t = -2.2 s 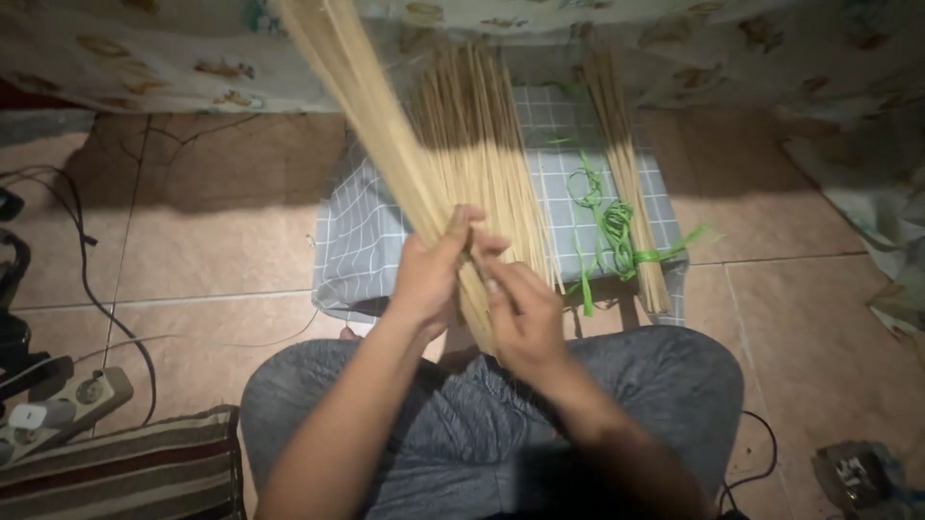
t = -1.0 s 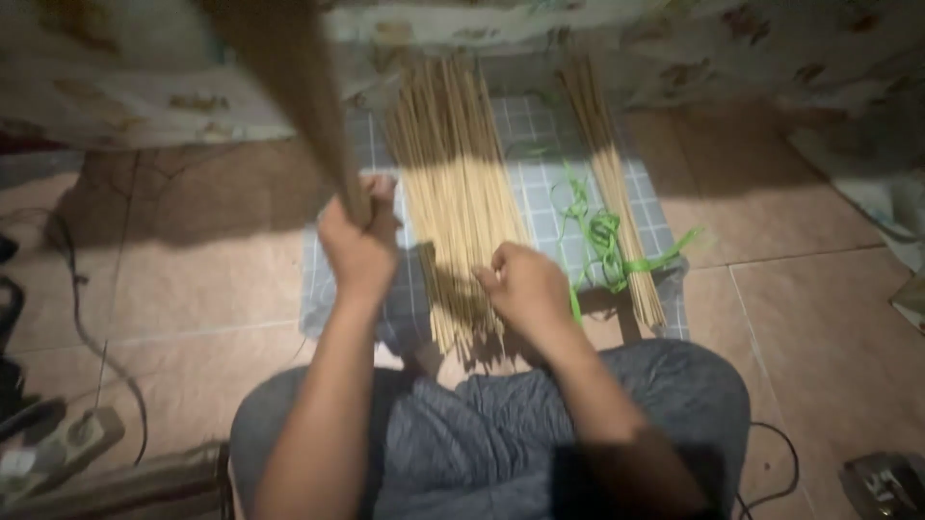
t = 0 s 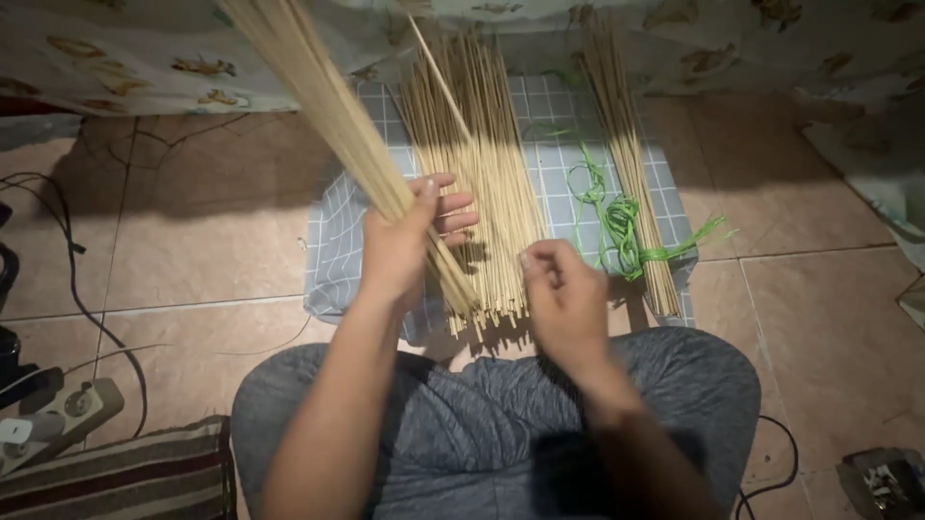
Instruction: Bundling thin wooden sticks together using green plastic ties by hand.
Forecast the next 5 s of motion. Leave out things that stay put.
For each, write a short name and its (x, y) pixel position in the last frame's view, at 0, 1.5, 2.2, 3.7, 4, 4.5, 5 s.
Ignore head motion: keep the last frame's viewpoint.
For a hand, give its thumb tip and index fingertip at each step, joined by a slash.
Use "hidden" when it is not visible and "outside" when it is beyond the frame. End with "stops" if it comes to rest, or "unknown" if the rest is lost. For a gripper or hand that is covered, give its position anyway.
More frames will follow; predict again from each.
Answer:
bundle of thin wooden sticks: (347, 123) (411, 111) (464, 141) (381, 140) (377, 144) (319, 144) (249, 171)
left hand: (427, 182)/(443, 179) (434, 232)/(473, 206) (509, 267)/(522, 229) (442, 195)/(459, 211) (446, 195)/(464, 189) (449, 203)/(460, 194) (380, 180)/(391, 181)
right hand: (527, 259)/(522, 260) (837, 146)/(902, 36) (474, 190)/(522, 83) (514, 276)/(509, 237) (472, 277)/(467, 255) (550, 246)/(491, 236) (501, 242)/(514, 236)

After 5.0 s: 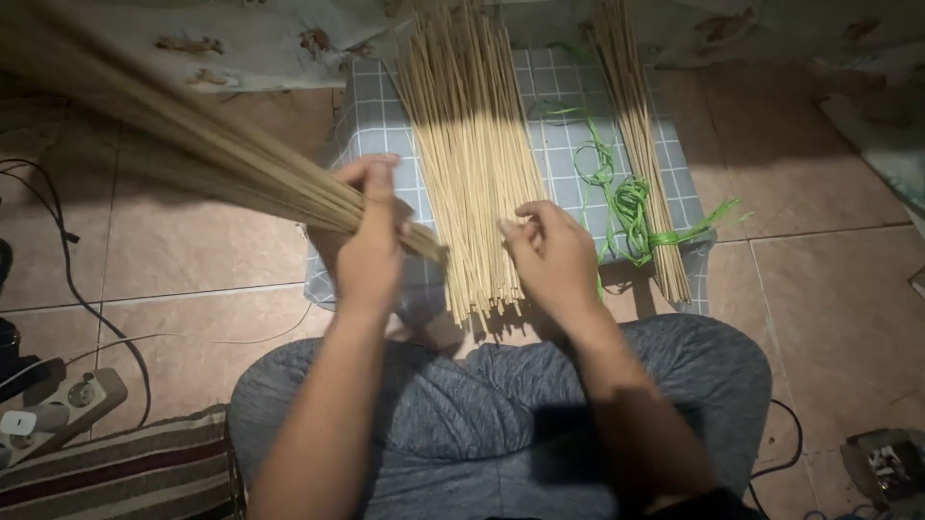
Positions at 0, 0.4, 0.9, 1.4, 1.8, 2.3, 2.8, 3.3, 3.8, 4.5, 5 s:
bundle of thin wooden sticks: (231, 152) (316, 95) (327, 87) (323, 101) (360, 123) (319, 125) (293, 128) (320, 140) (408, 94) (364, 79) (396, 84)
green plastic tie: (596, 160) (596, 160) (596, 160) (596, 160) (596, 160) (596, 160) (596, 160) (596, 160) (596, 160) (596, 160) (632, 100)
small bunch of thin wooden sticks: hidden hidden (508, 164) (529, 155) (472, 137) hidden hidden hidden hidden hidden hidden
left hand: (374, 161)/(386, 162) (398, 146)/(408, 156) (406, 146)/(416, 155) (406, 146)/(414, 153) (427, 167)/(450, 170) (426, 166)/(415, 128) (414, 166)/(421, 145) (493, 196)/(495, 186) (438, 156)/(435, 170) (433, 151)/(439, 148) (470, 165)/(473, 152)
right hand: (502, 226)/(515, 219) (506, 241)/(512, 205) (514, 228)/(530, 211) (539, 218)/(548, 210) (518, 242)/(512, 231) (524, 220)/(493, 218) (543, 209)/(480, 215) (552, 210)/(487, 218) (602, 186)/(589, 188) (593, 135)/(599, 101) (655, 43)/(651, 17)

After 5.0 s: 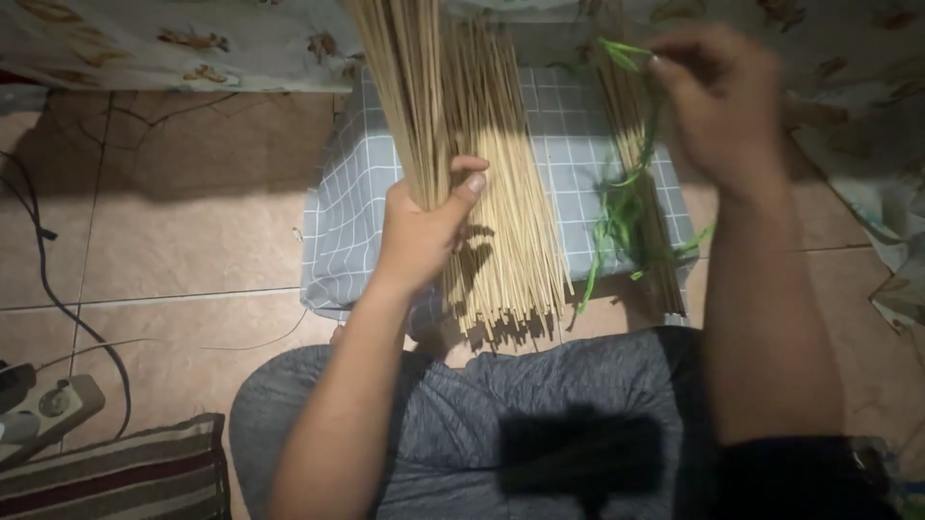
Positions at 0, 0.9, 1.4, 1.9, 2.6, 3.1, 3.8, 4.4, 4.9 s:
bundle of thin wooden sticks: (409, 101) (380, 103) (406, 101) (430, 95) (548, 125) (338, 108) (367, 123) (266, 164) (388, 298)
green plastic tie: (646, 130) (618, 151) (636, 206) (534, 214) (544, 237) (538, 187) (532, 255) (528, 311) (691, 262)
left hand: (479, 183)/(481, 171) (439, 176)/(433, 194) (448, 194)/(442, 208) (465, 193)/(460, 197) (484, 256)/(482, 240) (445, 169)/(454, 198) (515, 227)/(534, 250) (513, 328)/(530, 217) (518, 321)/(514, 288)
right hand: (659, 73)/(656, 49) (683, 138)/(684, 107) unknown

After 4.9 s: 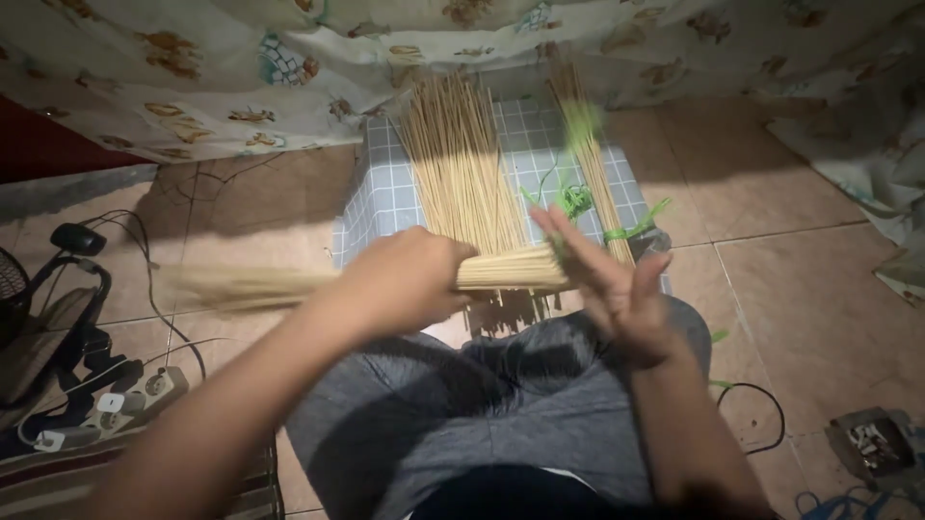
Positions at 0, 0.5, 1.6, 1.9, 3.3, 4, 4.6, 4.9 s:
bundle of thin wooden sticks: (361, 282) (391, 305) (258, 284) (276, 297) (284, 315) (274, 304) (290, 298) (277, 329)
green plastic tie: (567, 231) (540, 262) (471, 230) (525, 293) (502, 295) (492, 300) (520, 321) (500, 294)
left hand: (459, 295)/(463, 275) (478, 323)/(485, 301) (423, 236)/(428, 238) (467, 283)/(470, 302) (454, 289)/(453, 301) (443, 286)/(445, 302) (478, 315)/(469, 317) (463, 312)/(446, 305)
right hand: (673, 256)/(539, 205) (555, 250)/(548, 230) (536, 333)/(531, 329) (517, 202)/(512, 201) (510, 376)/(510, 378) (567, 401)/(578, 405) (594, 350)/(590, 351) (516, 347)/(503, 356)

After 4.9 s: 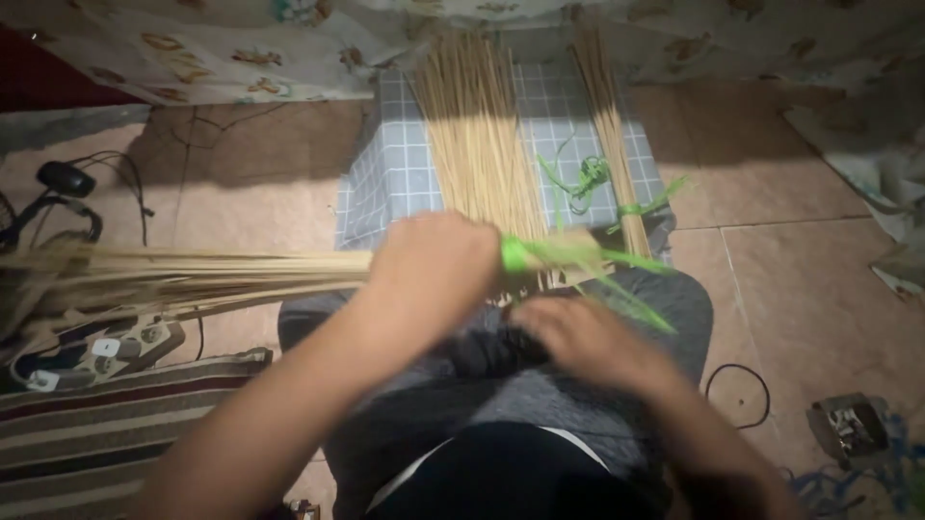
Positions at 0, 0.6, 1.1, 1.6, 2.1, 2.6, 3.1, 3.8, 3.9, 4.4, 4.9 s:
bundle of thin wooden sticks: (289, 272) (331, 301) (464, 346) (463, 304) (464, 298) (450, 317) (451, 306) (458, 302) (458, 304) (455, 313) (456, 319)
green plastic tie: (516, 254) (487, 253) (537, 215) (523, 218) (510, 207) (491, 218) (507, 247) (514, 228) (515, 219) (518, 205) (516, 207)
left hand: (479, 268)/(462, 260) (515, 280)/(469, 205) (541, 234)/(553, 221) (535, 195)/(533, 189) (488, 177)/(501, 185) (506, 198)/(508, 212) (523, 183)/(528, 159) (494, 199)/(512, 205) (499, 202)/(521, 205) (509, 205)/(514, 198) (507, 204)/(509, 198)
right hand: (527, 309)/(511, 317) (530, 265)/(503, 264) (539, 241)/(540, 257) (535, 199)/(530, 219) (583, 183)/(527, 176) (482, 210)/(482, 185) (510, 203)/(502, 223) (506, 210)/(500, 205) (518, 192)/(513, 186) (519, 185)/(518, 185) (535, 187)/(582, 153)

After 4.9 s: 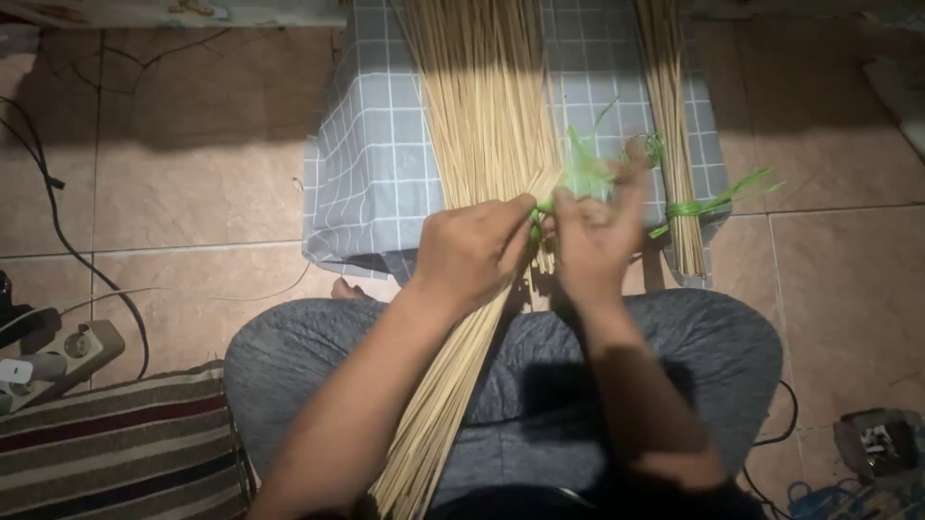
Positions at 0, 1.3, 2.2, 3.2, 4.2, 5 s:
bundle of thin wooden sticks: (462, 354) (460, 339) (458, 343) (460, 334) (763, 107) (693, 97)
green plastic tie: (542, 211) (522, 221) (529, 221) (511, 216) (776, 280) (684, 213)
left hand: (532, 213)/(536, 203) (518, 213)/(526, 215) (514, 218)/(524, 218) (498, 196)/(499, 206) (441, 143)/(439, 141) (481, 177)/(441, 181)
right hand: (567, 181)/(634, 140) (545, 210)/(537, 210) (536, 225)/(539, 196) (505, 273)/(488, 253) (744, 205)/(762, 220) (682, 148)/(727, 122)

